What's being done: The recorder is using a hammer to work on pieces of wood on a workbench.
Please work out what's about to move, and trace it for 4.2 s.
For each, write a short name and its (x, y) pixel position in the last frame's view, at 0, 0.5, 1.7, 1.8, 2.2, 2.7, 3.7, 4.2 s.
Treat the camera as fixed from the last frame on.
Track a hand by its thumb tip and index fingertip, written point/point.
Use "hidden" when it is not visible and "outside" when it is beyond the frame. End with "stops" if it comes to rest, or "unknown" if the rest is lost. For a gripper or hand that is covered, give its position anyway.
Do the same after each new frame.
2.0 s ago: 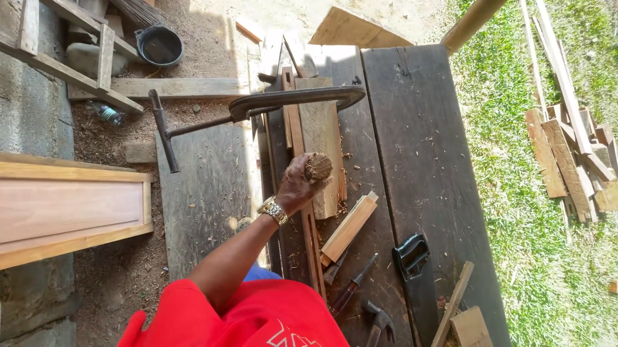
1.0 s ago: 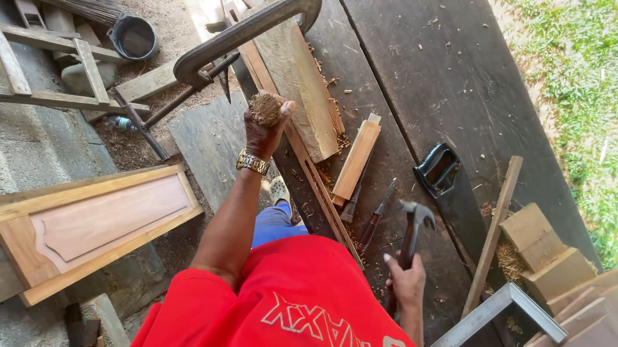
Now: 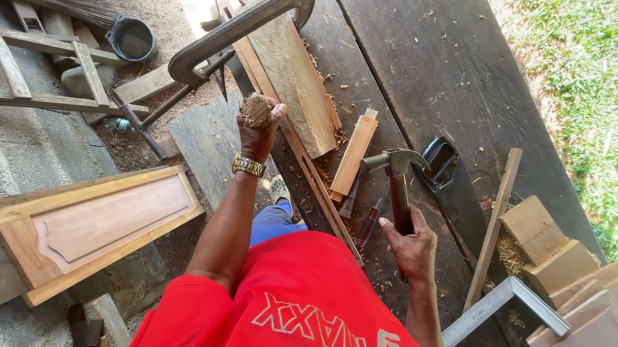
claw hammer with dark wooden handle: (399, 193) (362, 157) (290, 141) (280, 137) (302, 133) (320, 132) (332, 157) (282, 146)
left hand: (283, 106)/(277, 107) (287, 110)/(278, 111) (298, 128)/(290, 118) (296, 127)/(287, 118) (280, 121)/(272, 106) (263, 115)/(270, 105) (293, 134)/(283, 120) (296, 122)/(289, 120)
right hand: (383, 220)/(397, 204) (364, 194)/(381, 163) (315, 167)/(316, 125) (319, 170)/(318, 128) (335, 167)/(335, 126) (344, 170)/(349, 129) (341, 173)/(358, 128) (326, 181)/(317, 131)

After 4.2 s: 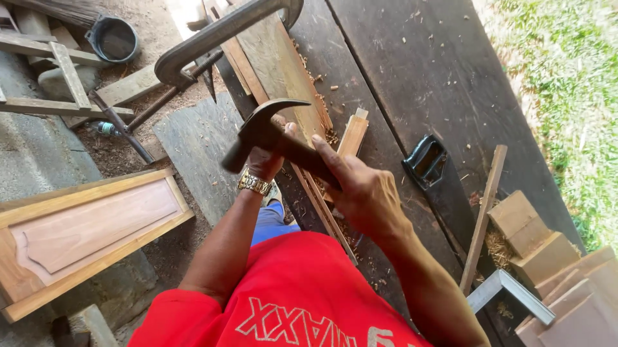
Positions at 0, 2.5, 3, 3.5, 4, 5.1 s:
claw hammer with dark wooden handle: (295, 149) (378, 298) (376, 299) outside outside (417, 292)
large chisel with mushroomed wooden handle: hidden hidden hidden (297, 137) (291, 139) (327, 186)
right hand: (327, 185)/(320, 136) (361, 312)/(373, 320) (350, 309)/(360, 319) outside outside (410, 313)/(419, 318)

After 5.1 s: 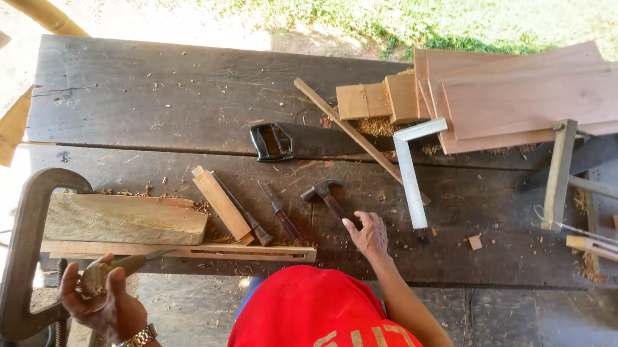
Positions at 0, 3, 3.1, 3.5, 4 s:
claw hammer with dark wooden handle: (334, 205) hidden (358, 203) (351, 205) (339, 203)
large chisel with mushroomed wooden handle: (121, 269) (120, 295) (123, 294) (129, 292) (111, 304)
left hand: (124, 266)/(76, 266) (130, 272)/(120, 276) (132, 270)/(122, 276) (134, 267)/(131, 274) (116, 277)/(117, 283)

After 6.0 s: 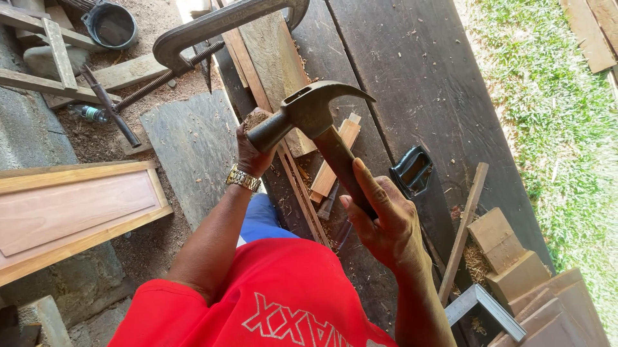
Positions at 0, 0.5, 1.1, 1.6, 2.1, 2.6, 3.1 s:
claw hammer with dark wooden handle: (334, 150) (311, 147) (309, 152) (295, 151) (324, 154) (336, 155) (338, 154)
large chisel with mushroomed wooden handle: (256, 120) (270, 142) hidden hidden (261, 122) (251, 118) (255, 125)
left hand: (278, 131)/(279, 121) (290, 141)/(280, 124) (293, 138)/(287, 121) (290, 132)/(282, 121) (275, 131)/(268, 115) (278, 115)/(271, 116) (282, 117)/(274, 119)
right hand: (344, 202)/(359, 162) (329, 195)/(341, 161) (322, 190)/(330, 162) (321, 187)/(315, 160) (342, 200)/(346, 166) (349, 201)/(359, 167) (351, 204)/(365, 173)

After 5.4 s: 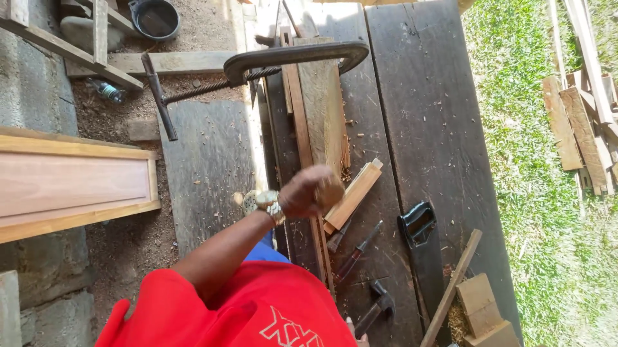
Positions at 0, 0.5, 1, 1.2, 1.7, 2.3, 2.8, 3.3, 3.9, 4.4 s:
claw hammer with dark wooden handle: hidden hidden (404, 322) (413, 282) (393, 265) (396, 265) (393, 262) (383, 234) (322, 152) (321, 154)
large chisel with mushroomed wooden handle: (326, 191) (311, 166) (304, 128) (309, 128) (307, 134) (305, 129) (305, 130) (303, 121) (302, 128) (295, 124)
left hand: (337, 211)/(341, 193) (335, 173)/(327, 168) (324, 145)/(312, 123) (322, 148)/(321, 132) (320, 151)/(317, 132) (317, 147)/(316, 128) (316, 146)/(315, 129) (311, 138)/(309, 126) (312, 139)/(313, 123) (312, 138)/(312, 120)

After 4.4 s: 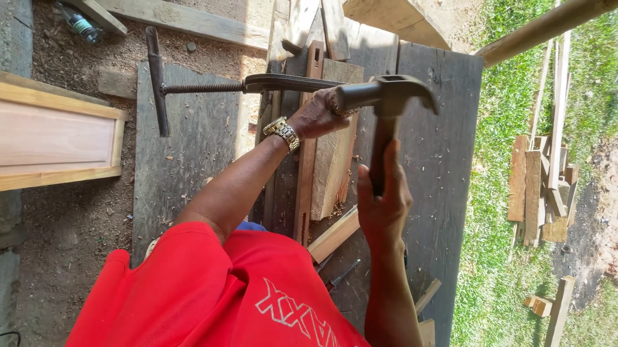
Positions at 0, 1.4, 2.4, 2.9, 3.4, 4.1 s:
claw hammer with dark wooden handle: (384, 137) (389, 157) (362, 139) (380, 152) (392, 150) (365, 139)
large chisel with mushroomed wooden handle: (334, 101) (343, 93) (342, 88) (342, 86) (340, 99) hidden
left hand: (348, 120)/(352, 103) (356, 111)/(351, 99) (353, 122)/(351, 107) (352, 104)/(349, 99) (353, 117)/(348, 106) (354, 123)/(352, 111)
right hand: (363, 169)/(396, 144) (367, 192)/(400, 162) (356, 174)/(374, 137) (364, 186)/(394, 155) (372, 186)/(405, 156) (359, 174)/(376, 138)

